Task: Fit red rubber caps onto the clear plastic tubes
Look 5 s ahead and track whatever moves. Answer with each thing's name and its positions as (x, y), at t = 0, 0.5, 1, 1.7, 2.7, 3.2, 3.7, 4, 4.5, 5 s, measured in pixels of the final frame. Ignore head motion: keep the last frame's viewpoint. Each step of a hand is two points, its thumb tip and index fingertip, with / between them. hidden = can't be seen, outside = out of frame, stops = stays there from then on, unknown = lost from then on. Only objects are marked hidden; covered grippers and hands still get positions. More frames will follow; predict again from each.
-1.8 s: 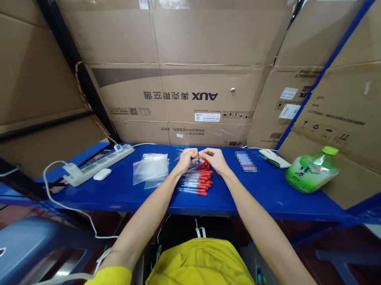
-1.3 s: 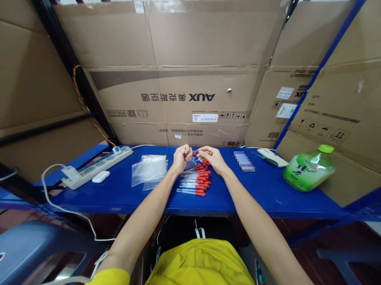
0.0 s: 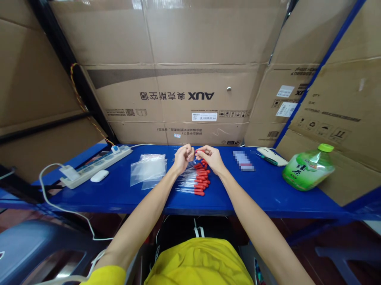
clear plastic tube: (189, 150) (188, 145) (186, 145) (187, 147) (187, 148) (190, 149) (190, 166) hidden hidden hidden
red rubber cap: (196, 151) (201, 147) (200, 148) (201, 149) (200, 149) (202, 151) (200, 165) hidden hidden hidden
left hand: (192, 149)/(188, 153) (177, 137)/(189, 147) (176, 139)/(183, 149) (178, 140)/(184, 149) (177, 141)/(184, 150) (179, 143)/(183, 147) (193, 164)/(193, 164) (193, 166)/(194, 166) (191, 165)/(192, 165) (197, 156)/(198, 155)
right hand: (197, 152)/(197, 152) (199, 149)/(200, 148) (199, 149)/(198, 149) (199, 150)/(200, 151) (197, 151)/(198, 150) (202, 151)/(203, 152) (201, 165)/(201, 167) (205, 153)/(206, 159) (208, 151)/(208, 156) (197, 154)/(197, 152)

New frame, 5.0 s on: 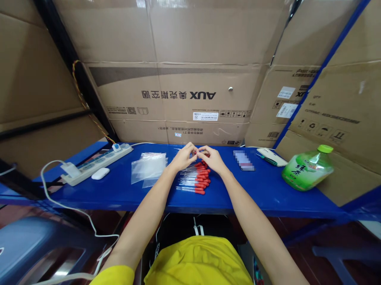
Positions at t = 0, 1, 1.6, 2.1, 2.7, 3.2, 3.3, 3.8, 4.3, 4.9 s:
red rubber cap: hidden hidden hidden hidden hidden (212, 163) (213, 161) (204, 146) stops
left hand: (199, 155)/(199, 155) (191, 153)/(192, 149) (190, 144)/(192, 143) (196, 138)/(204, 142) (195, 139)/(199, 146) (191, 138)/(196, 145) (191, 138)/(196, 145) (198, 141)/(200, 146) (198, 142)/(198, 145) (199, 144)/(197, 147)
right hand: (199, 153)/(198, 151) (211, 145)/(210, 148) (212, 144)/(212, 147) (210, 144)/(211, 146) (214, 148)/(213, 150) (211, 164)/(213, 163) (213, 161)/(214, 160) (204, 150)/(204, 149) stops

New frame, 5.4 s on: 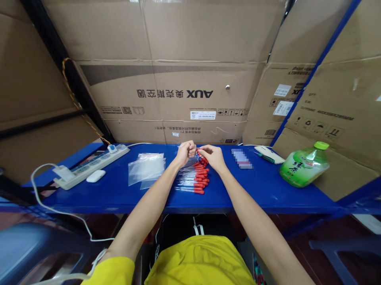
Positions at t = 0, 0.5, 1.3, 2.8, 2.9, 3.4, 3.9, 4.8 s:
left hand: (194, 146)/(190, 149) (193, 147)/(188, 149) (194, 147)/(189, 150) (197, 147)/(191, 151) (197, 147)/(192, 150) (195, 144)/(195, 143) stops

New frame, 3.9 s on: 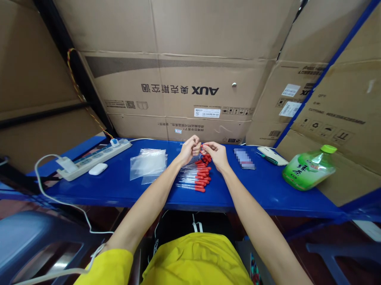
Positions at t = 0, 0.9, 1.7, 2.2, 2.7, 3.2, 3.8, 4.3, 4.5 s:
left hand: (200, 145)/(196, 144) (200, 141)/(198, 142) (183, 133)/(189, 142) stops

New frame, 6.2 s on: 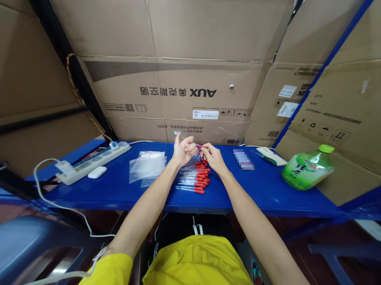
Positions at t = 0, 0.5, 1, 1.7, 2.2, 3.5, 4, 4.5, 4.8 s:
clear plastic tube: (189, 142) (190, 142) (191, 143) (191, 143) (190, 141) (194, 145) (191, 159) (192, 163) hidden
red rubber cap: (201, 146) (201, 148) (201, 147) (201, 148) (200, 147) (205, 147) (202, 160) (201, 163) hidden
left hand: (179, 133)/(187, 143) (183, 135)/(187, 145) (184, 136)/(187, 146) (184, 136)/(188, 146) (182, 135)/(188, 145) (186, 140)/(189, 143) (190, 152)/(191, 152) (192, 164)/(195, 163) (192, 163)/(195, 161)
right hand: (202, 148)/(202, 151) (201, 149)/(201, 154) (202, 148)/(201, 153) (201, 148)/(201, 154) (201, 148)/(200, 153) (203, 149)/(204, 151) (201, 162)/(202, 164) (199, 159)/(203, 164) (200, 156)/(204, 162)

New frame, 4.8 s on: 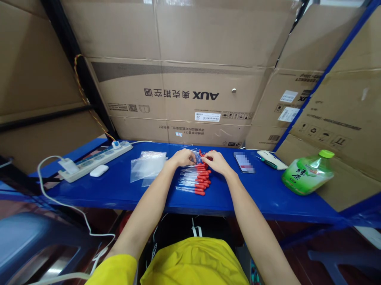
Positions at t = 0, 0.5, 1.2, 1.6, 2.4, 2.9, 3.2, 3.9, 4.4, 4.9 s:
clear plastic tube: hidden hidden (196, 154) (203, 145) (191, 146) (189, 146) (189, 145) (191, 145) stops
red rubber cap: hidden hidden hidden hidden (210, 154) (207, 155) (211, 152) (208, 149) (203, 149) (201, 150)
left hand: (193, 164)/(195, 163) (193, 165)/(196, 164) (198, 156)/(198, 155) (201, 143)/(203, 145) (185, 134)/(189, 147) (182, 135)/(186, 147) (181, 134)/(185, 147) (186, 134)/(186, 148) (190, 138)/(187, 149) (191, 140)/(187, 149)
right hand: (202, 158)/(205, 164) (200, 163)/(200, 166) (202, 156)/(201, 155) (211, 146)/(210, 147) (210, 154)/(209, 155) (207, 158)/(209, 157) (210, 152)/(211, 153) (208, 149)/(207, 148) (202, 150)/(201, 151) (201, 152)/(201, 152)

